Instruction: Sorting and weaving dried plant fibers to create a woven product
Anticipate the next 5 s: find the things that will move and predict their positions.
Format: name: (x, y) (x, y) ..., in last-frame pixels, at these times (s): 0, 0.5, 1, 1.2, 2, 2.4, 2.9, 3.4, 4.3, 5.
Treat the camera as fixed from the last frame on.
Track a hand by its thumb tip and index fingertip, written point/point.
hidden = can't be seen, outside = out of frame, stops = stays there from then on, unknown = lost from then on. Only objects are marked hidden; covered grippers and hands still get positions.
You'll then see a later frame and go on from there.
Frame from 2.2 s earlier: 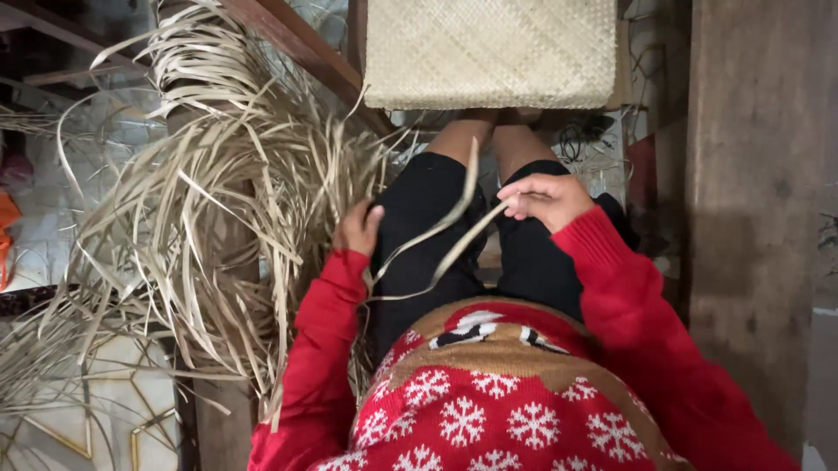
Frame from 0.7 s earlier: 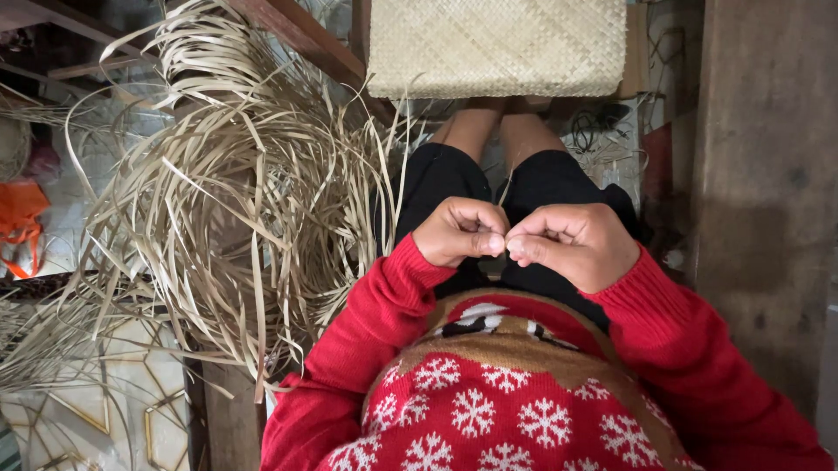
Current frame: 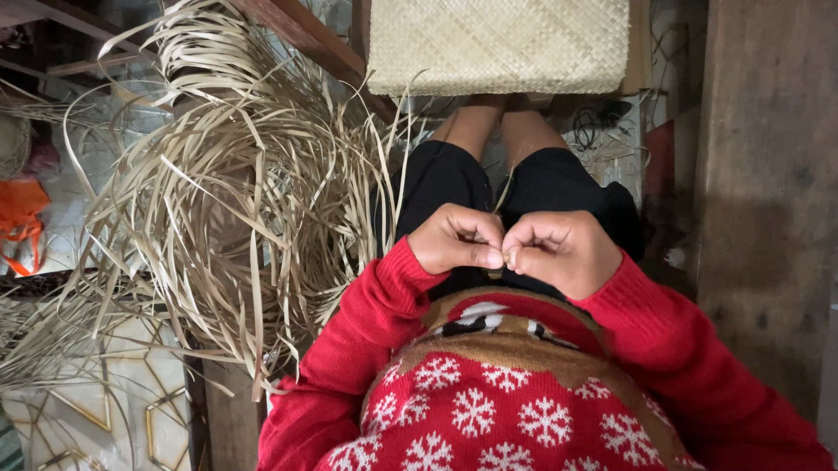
dried palm leaf strip: (505, 258) (496, 233) (486, 230) (474, 221) (370, 224) (334, 220) (322, 217) (298, 202) (493, 196) (497, 203)
left hand: (505, 266)/(503, 258) (502, 235)/(496, 240) (468, 220)/(480, 234) (422, 200)/(441, 205) (327, 185)/(360, 164) (259, 170)/(287, 145) (221, 169)/(245, 148) (233, 155)/(255, 136) (425, 235)/(439, 244) (468, 212)/(477, 213)
right hand: (509, 260)/(506, 262) (503, 240)/(499, 239) (499, 229)/(499, 233) (497, 213)/(501, 222) (422, 262)/(418, 261) (414, 279)/(412, 283) (446, 282)/(458, 274) (432, 279)/(424, 286) (476, 184)/(494, 174) (517, 202)/(516, 198)

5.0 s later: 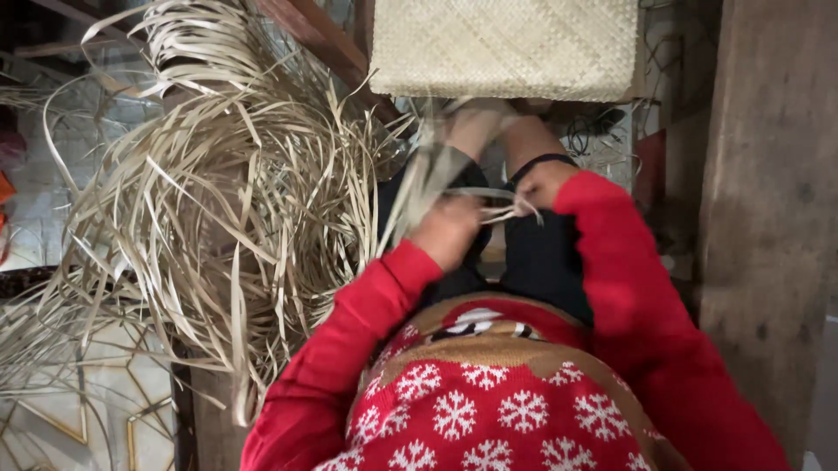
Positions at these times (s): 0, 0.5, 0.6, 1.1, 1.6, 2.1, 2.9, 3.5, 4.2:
dried palm leaf strip: (498, 209) (502, 201) (520, 206) (538, 196) (519, 225) (506, 238) (501, 220) (486, 217) (492, 225)
left hand: (469, 218)/(477, 219) (479, 187)/(488, 171) (510, 202)/(518, 190) (523, 207)/(527, 196) (525, 196)/(524, 193) (510, 231)/(501, 207) (503, 227)/(499, 219) (479, 227)/(481, 216) (496, 232)/(498, 227)
right hand: (517, 209)/(515, 204) (541, 192)/(531, 177) (552, 193)/(537, 176) (554, 199)/(557, 171) (548, 214)/(544, 172) (539, 222)/(533, 183) (514, 210)/(520, 188) (539, 218)/(530, 191) (503, 218)/(502, 220)

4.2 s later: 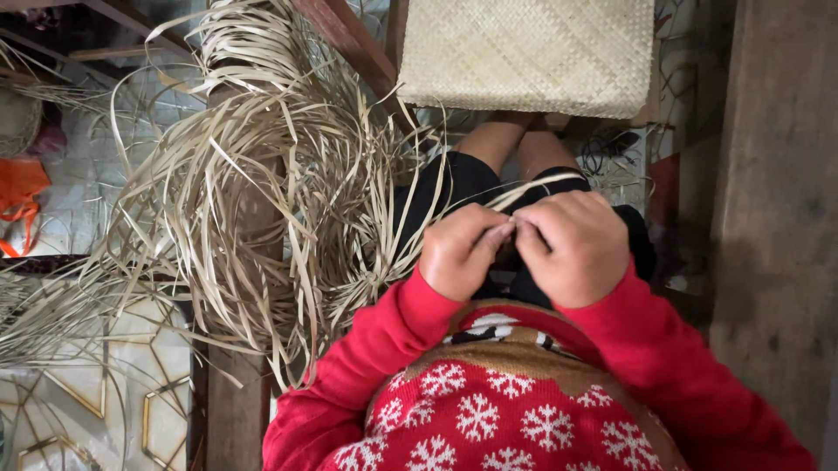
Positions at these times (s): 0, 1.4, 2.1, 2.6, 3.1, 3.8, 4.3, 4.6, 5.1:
dried palm leaf strip: (512, 220) (488, 253) (472, 245) (471, 249) (475, 244) (477, 246) (475, 255) (489, 239) (486, 241)
left hand: (516, 226)/(518, 222) (486, 252)/(486, 252) (472, 243)/(476, 247) (468, 245)/(472, 247) (477, 245)/(473, 241) (480, 248)/(475, 243) (473, 257)/(468, 253) (489, 235)/(474, 228) (478, 238)/(481, 235)
right hand: (522, 213)/(521, 215) (494, 253)/(496, 254) (482, 238)/(485, 244) (481, 250)/(480, 247) (482, 246)/(481, 243) (481, 248)/(483, 249) (475, 245)/(486, 253) (500, 220)/(506, 227) (496, 233)/(499, 238)

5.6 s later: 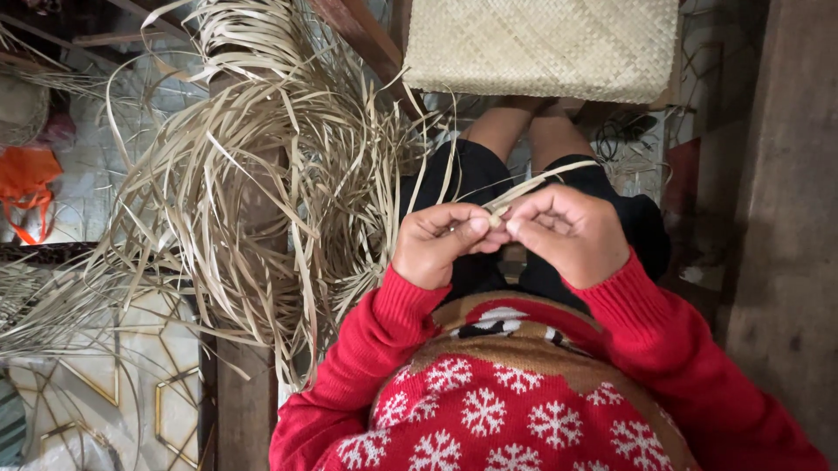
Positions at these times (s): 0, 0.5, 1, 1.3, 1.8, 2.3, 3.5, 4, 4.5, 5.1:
left hand: (486, 222)/(490, 218) (501, 230)/(502, 226) (490, 227)/(493, 224) (486, 224)/(488, 225) (487, 225)/(484, 215) (486, 221)/(478, 218) (499, 219)/(499, 208) (505, 229)/(511, 220) (508, 229)/(513, 220) (474, 206)/(475, 200)
right hand: (514, 227)/(514, 218) (511, 234)/(506, 229) (512, 232)/(510, 231) (516, 232)/(524, 205) (525, 206)/(526, 207) (515, 218)/(516, 216) (511, 221)/(510, 214) (518, 218)/(514, 218) (517, 218)/(512, 217) (553, 191)/(547, 198)

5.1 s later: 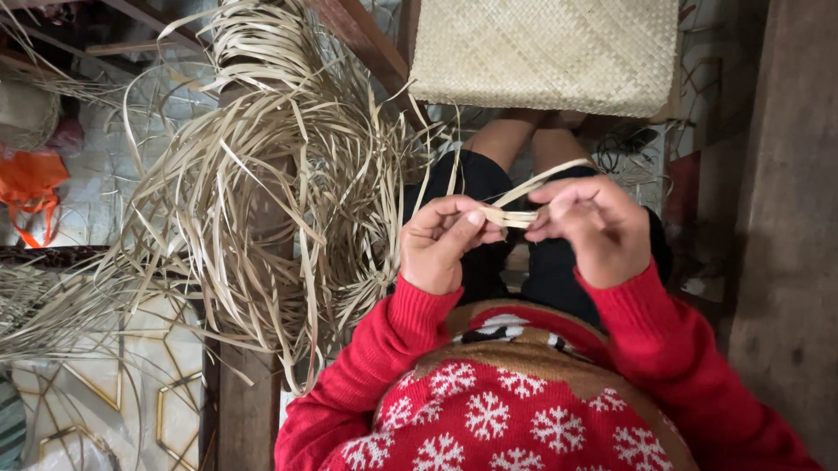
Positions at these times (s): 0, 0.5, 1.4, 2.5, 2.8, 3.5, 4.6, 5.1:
dried palm leaf strip: (508, 217) (496, 222) (461, 216) (404, 205) (400, 206) (362, 193) (403, 231) (394, 229)
tied bundle of dried leaf strips: (388, 279) (388, 279) (388, 279) (388, 279) (388, 279) (388, 279) (395, 252) (383, 254)
left hand: (478, 214)/(479, 208) (479, 215)/(477, 207) (435, 183)/(441, 182) (389, 181)/(408, 181) (379, 180)/(397, 180) (327, 168)/(347, 163) (398, 216)/(403, 226) (372, 210)/(380, 220)
right hand: (556, 201)/(550, 207) (508, 243)/(502, 253) (477, 244)/(481, 255) (438, 238)/(439, 243) (442, 241)/(444, 247) (469, 234)/(469, 214) (410, 237)/(404, 230) (470, 224)/(468, 225)

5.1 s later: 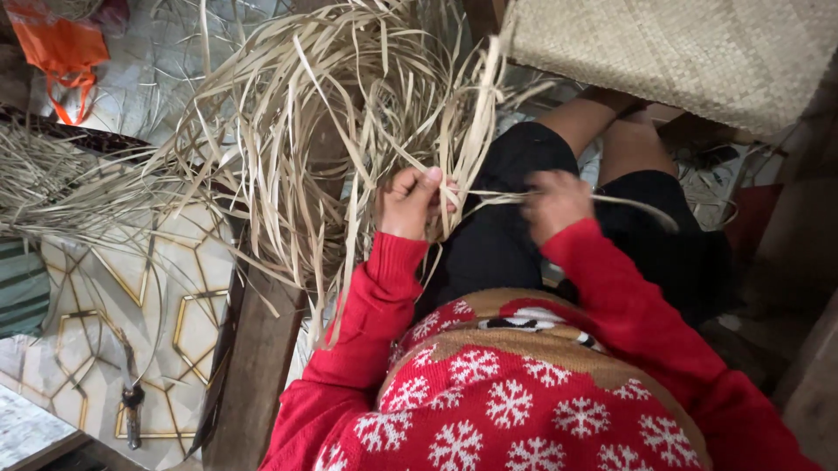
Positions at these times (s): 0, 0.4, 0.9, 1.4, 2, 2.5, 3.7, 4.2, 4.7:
dried palm leaf strip: (452, 194) (471, 195) (381, 150) (459, 146) (565, 165) (573, 168) (606, 236) (615, 243) hidden
tied bundle of dried leaf strips: (443, 220) (454, 219) (424, 224) (467, 203) (463, 196) (463, 196) (454, 238) (459, 241) (560, 235)
left hand: (439, 169)/(443, 182) (460, 177)/(459, 187) (366, 147)/(370, 155) (484, 179)/(469, 188) (547, 212)/(539, 200) (540, 193)/(539, 187) (461, 261)/(440, 218) (468, 252)/(447, 228) (527, 271)/(536, 255)
right hand: (530, 207)/(528, 207) (486, 201)/(482, 191) (499, 244)/(496, 245) (619, 200)/(615, 192) (563, 176)/(582, 172) (557, 194)/(564, 173) (671, 225)/(668, 218) (665, 247)/(662, 236) (531, 244)/(539, 210)

